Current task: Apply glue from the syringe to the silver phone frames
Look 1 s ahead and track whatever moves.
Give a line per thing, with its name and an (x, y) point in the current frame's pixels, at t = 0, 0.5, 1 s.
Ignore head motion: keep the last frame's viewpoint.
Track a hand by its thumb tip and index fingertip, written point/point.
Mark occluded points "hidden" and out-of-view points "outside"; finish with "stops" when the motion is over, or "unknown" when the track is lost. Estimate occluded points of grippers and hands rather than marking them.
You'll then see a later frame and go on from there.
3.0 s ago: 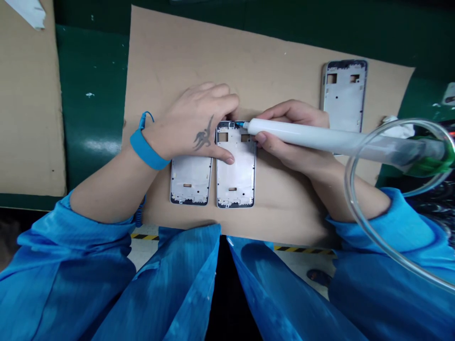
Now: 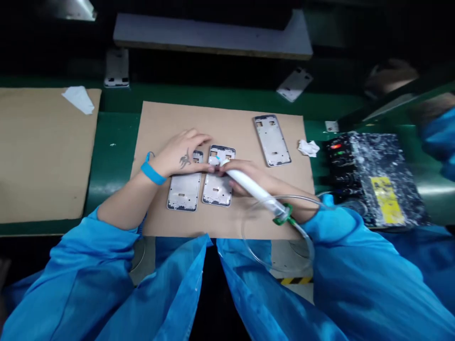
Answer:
white glue syringe with green clip and clear tube: (255, 189) (269, 124) (269, 142)
right hand: (229, 186)/(219, 172) (252, 105)/(238, 120) (248, 142)/(247, 135)

